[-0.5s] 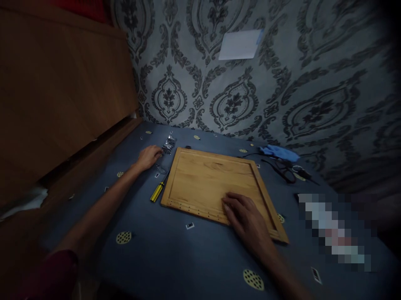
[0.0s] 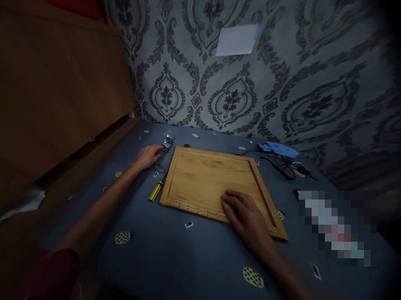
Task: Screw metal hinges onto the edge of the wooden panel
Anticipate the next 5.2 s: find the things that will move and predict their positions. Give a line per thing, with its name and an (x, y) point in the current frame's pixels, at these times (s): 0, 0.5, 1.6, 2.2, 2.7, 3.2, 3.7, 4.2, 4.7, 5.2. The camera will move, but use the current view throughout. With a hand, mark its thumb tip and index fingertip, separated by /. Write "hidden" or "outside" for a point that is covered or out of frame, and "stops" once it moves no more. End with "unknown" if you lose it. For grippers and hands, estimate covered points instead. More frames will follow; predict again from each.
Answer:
small metal hinge: hidden hidden (153, 170) (165, 181) (180, 195) (178, 197) (178, 197) (176, 197) (175, 198) (173, 195)
right hand: (225, 203)/(220, 199) (225, 203)/(220, 199) (224, 203)/(219, 199) (202, 204)/(198, 201) (188, 212)/(183, 198) (186, 215)/(180, 204) (220, 202)/(216, 202) (215, 204)/(211, 206) (215, 204)/(212, 206) (212, 203)/(210, 204)

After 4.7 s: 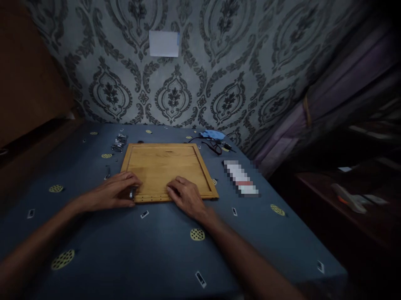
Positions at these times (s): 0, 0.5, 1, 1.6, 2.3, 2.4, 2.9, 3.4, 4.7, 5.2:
left hand: (135, 202)/(141, 187) (133, 200)/(139, 186) (132, 199)/(138, 186) (136, 201)/(139, 187) (135, 199)/(135, 188) (134, 199)/(135, 188) (134, 203)/(134, 189) (134, 197)/(128, 196) (135, 193)/(130, 192) (137, 190)/(135, 190)
right hand: (168, 187)/(166, 190) (166, 187)/(166, 189) (166, 187)/(166, 189) (167, 186)/(166, 188) (169, 187)/(166, 190) (169, 187)/(167, 190) (169, 187)/(167, 191) (168, 188)/(167, 191) (173, 197)/(176, 194) (176, 195)/(179, 194)

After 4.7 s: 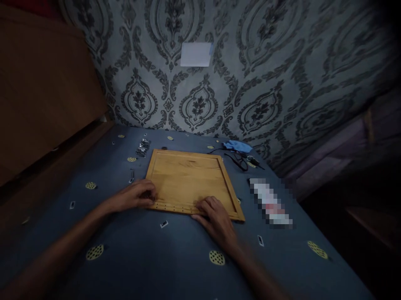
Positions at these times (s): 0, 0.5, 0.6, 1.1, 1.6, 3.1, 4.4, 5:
small metal hinge: hidden hidden hidden hidden hidden (154, 197) (148, 205) (150, 205)
left hand: (155, 201)/(151, 199) (158, 198)/(156, 198) (158, 198)/(156, 197) (155, 204)/(156, 198) (155, 203)/(159, 194) (154, 206)/(151, 197) (147, 215)/(150, 204) (150, 214)/(151, 204)
right hand: (191, 211)/(195, 209) (194, 209)/(198, 208) (194, 209)/(198, 208) (172, 272)/(167, 262) outside (147, 202)/(148, 208) (161, 206)/(156, 200) (158, 209)/(151, 202)

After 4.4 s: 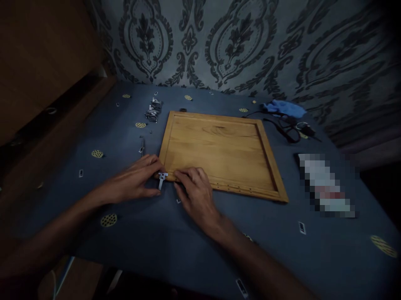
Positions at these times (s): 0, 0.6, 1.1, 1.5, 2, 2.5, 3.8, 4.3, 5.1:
left hand: (161, 190)/(164, 178) (164, 189)/(165, 178) (165, 189)/(167, 179) (166, 190)/(168, 179) (167, 189)/(165, 178) (166, 189)/(166, 178) (168, 189)/(168, 177) stops
right hand: (177, 181)/(171, 175) (174, 184)/(164, 176) (174, 184)/(165, 177) (174, 185)/(163, 177) (173, 185)/(161, 175) (173, 186)/(159, 175) (172, 185)/(164, 179) stops

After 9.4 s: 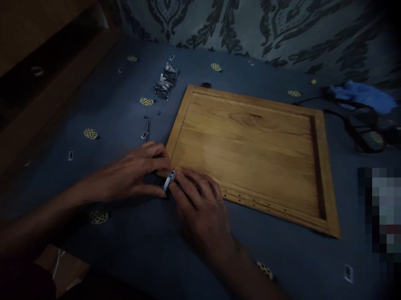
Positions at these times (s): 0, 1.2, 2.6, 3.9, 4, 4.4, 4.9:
tiny screw: (146, 118) (146, 118) hidden hidden hidden hidden (170, 153)
left hand: (170, 193)/(173, 178) (170, 193)/(173, 176) (144, 128)/(146, 125) (140, 110)/(138, 113) (143, 112)/(141, 115) (165, 145)/(164, 148) (168, 152)/(166, 153)

